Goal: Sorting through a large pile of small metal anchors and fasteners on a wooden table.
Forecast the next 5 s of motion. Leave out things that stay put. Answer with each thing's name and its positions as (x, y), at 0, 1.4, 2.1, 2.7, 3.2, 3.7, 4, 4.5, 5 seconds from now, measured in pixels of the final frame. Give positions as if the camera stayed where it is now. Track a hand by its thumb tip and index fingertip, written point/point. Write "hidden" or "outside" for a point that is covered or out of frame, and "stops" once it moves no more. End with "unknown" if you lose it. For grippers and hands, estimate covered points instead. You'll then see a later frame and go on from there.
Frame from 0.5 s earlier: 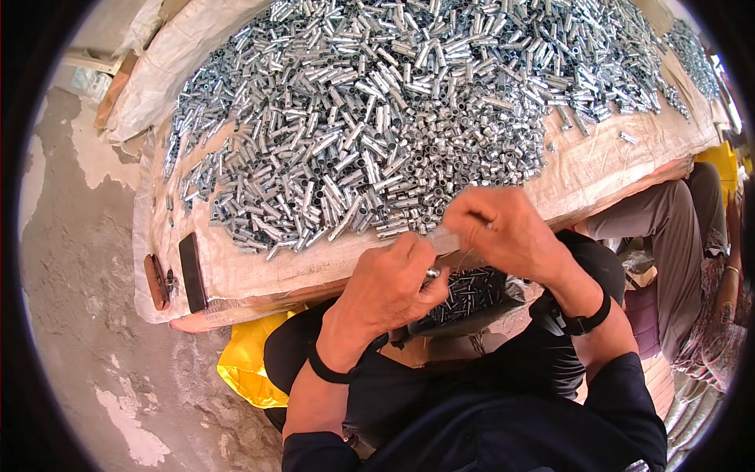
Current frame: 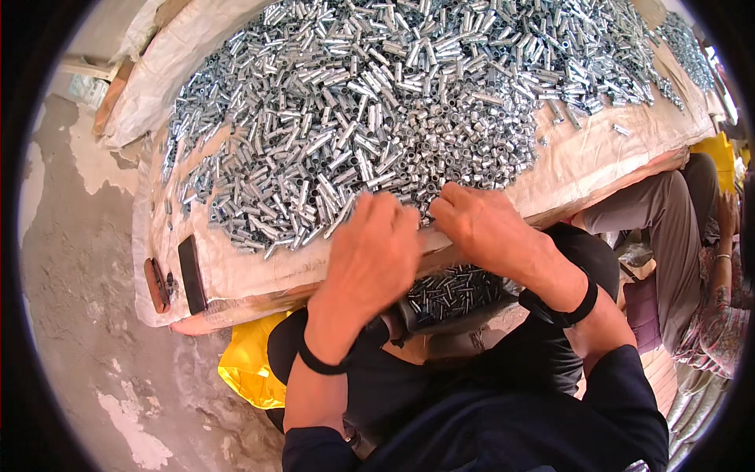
silver metal anchor sleeve: hidden (412, 206) (396, 227) (395, 236) (398, 238) (410, 248) (434, 290) hidden hidden
small metal cone nut: hidden hidden (419, 231) (415, 238) (415, 241) (422, 250) hidden hidden hidden
left hand: (428, 248)/(416, 234) (412, 219)/(408, 189) (396, 214)/(389, 217) (397, 226)/(397, 226) (396, 228)/(399, 229) (436, 264)/(410, 241) (442, 291)/(428, 276) (388, 244)/(382, 223) (398, 233)/(384, 227)
right hand: (452, 226)/(449, 219) (449, 217)/(449, 210) (427, 240)/(428, 236) (423, 242)/(427, 240) (422, 242)/(426, 240) (428, 251)/(435, 248) (438, 228)/(447, 231) (428, 230)/(430, 224) (445, 227)/(438, 224)

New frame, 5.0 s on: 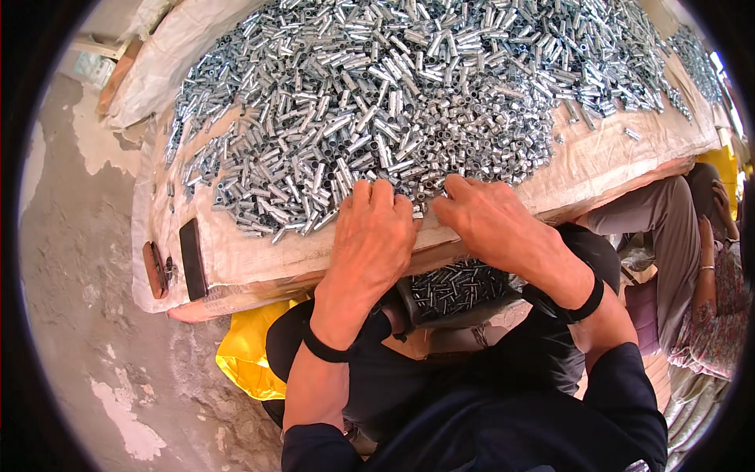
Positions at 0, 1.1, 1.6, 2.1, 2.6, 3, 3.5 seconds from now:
silver metal anchor sleeve: hidden hidden (421, 204) (407, 213) (411, 213) (422, 214) (425, 216)
left hand: (413, 223)/(400, 215) (407, 226)/(407, 211) (411, 217)/(419, 192) (411, 204)/(406, 190) (407, 200)/(400, 199) (411, 201)/(408, 206) (416, 209)/(421, 210)
right hand: (461, 218)/(453, 215) (475, 203)/(469, 197) (466, 213)/(478, 207) (474, 225)/(470, 211) (448, 223)/(446, 215) stops

